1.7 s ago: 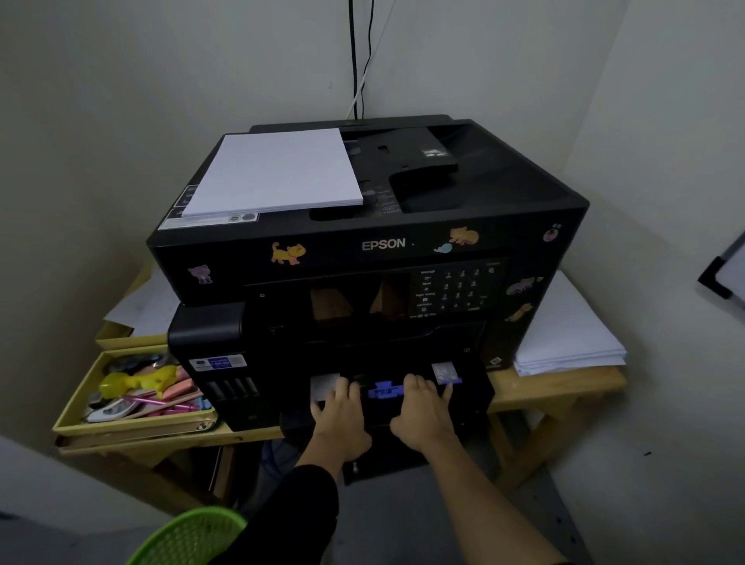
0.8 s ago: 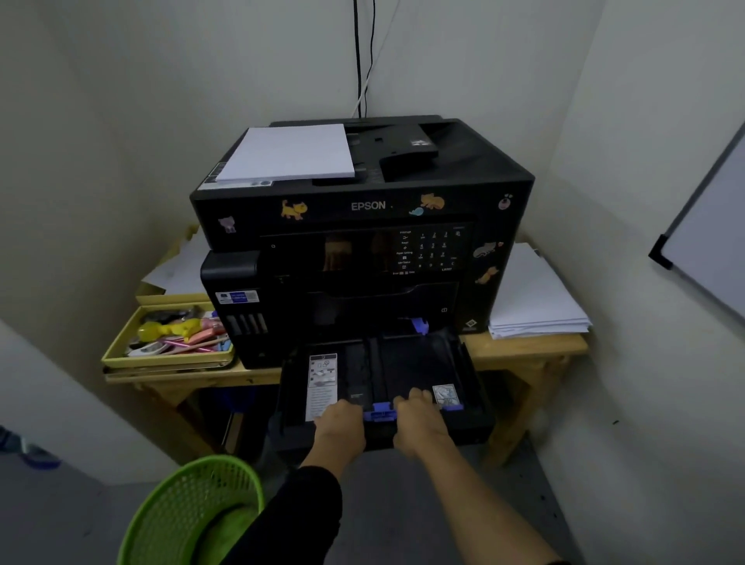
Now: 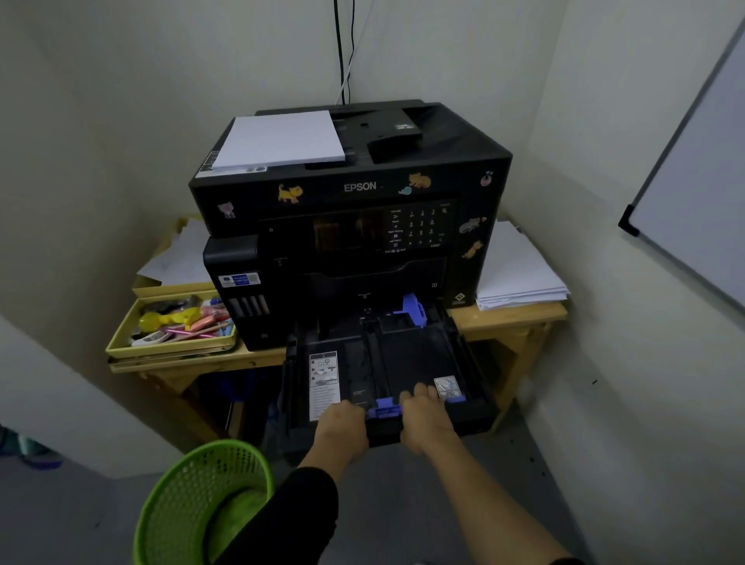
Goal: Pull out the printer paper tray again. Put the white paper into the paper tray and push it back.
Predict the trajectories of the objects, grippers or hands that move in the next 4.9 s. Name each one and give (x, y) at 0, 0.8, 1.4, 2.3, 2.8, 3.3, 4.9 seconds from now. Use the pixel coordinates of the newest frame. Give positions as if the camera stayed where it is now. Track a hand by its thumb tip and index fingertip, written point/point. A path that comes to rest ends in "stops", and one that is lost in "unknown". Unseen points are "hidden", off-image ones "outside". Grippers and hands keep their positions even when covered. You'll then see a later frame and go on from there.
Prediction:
stack of white paper: (281, 139) (281, 139) (281, 133) (295, 100) (274, 29) (275, 39) hidden
left hand: (357, 429)/(353, 419) (357, 247)/(355, 240) (278, 143)/(276, 152) (261, 97)/(251, 124) (238, 69)/(217, 69) (236, 89)/(232, 88) unknown
right hand: (410, 427)/(405, 399) (366, 236)/(365, 225) (328, 126)/(332, 131) (339, 95)/(350, 105) (320, 74)/(330, 64) (322, 92)/(328, 79) unknown

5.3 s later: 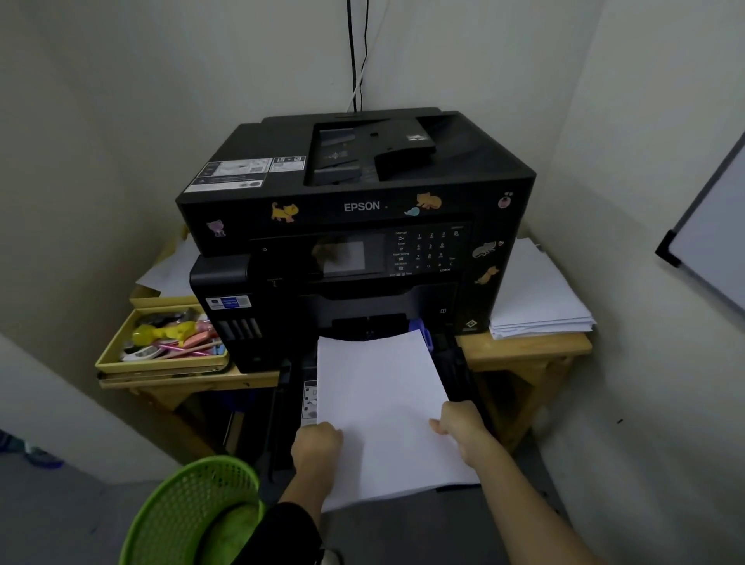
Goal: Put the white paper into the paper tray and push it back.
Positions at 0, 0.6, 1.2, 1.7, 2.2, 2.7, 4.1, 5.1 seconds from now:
black printer paper tray: (372, 419) (372, 419) (372, 419) (372, 419) (372, 419) (372, 419) (373, 361) (373, 333)
stack of white paper: (387, 416) (386, 411) (385, 399) (381, 389) (382, 390) (381, 388) (375, 336) (375, 336)
left hand: (329, 422)/(322, 433) (331, 423)/(320, 433) (335, 398)/(320, 415) (323, 395)/(308, 364) (329, 389)/(320, 390) (364, 391)/(341, 363) (365, 383)/(342, 340) (297, 282)/(313, 338)
right hand: (442, 418)/(445, 421) (442, 410)/(439, 414) (425, 391)/(429, 396) (427, 372)/(425, 373) (434, 382)/(421, 384) (409, 392)/(411, 361) (403, 379)/(411, 331) (436, 290)/(438, 327)

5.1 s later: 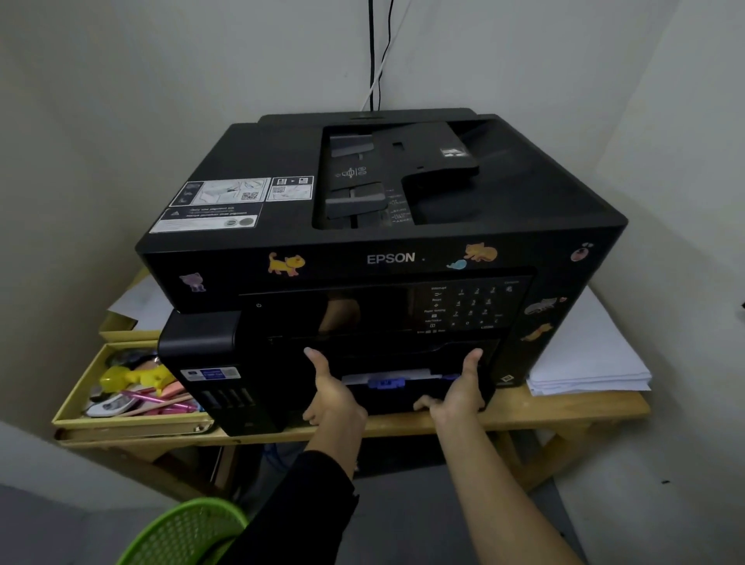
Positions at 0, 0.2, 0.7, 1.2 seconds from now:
black printer paper tray: (390, 389) (392, 387) (389, 385) (385, 364)
left hand: (299, 341)/(316, 394) (308, 341)/(311, 397) (315, 346)/(322, 378) (320, 344)/(322, 359)
right hand: (472, 347)/(468, 384) (468, 344)/(462, 375) (461, 339)/(463, 363) (445, 338)/(450, 340)

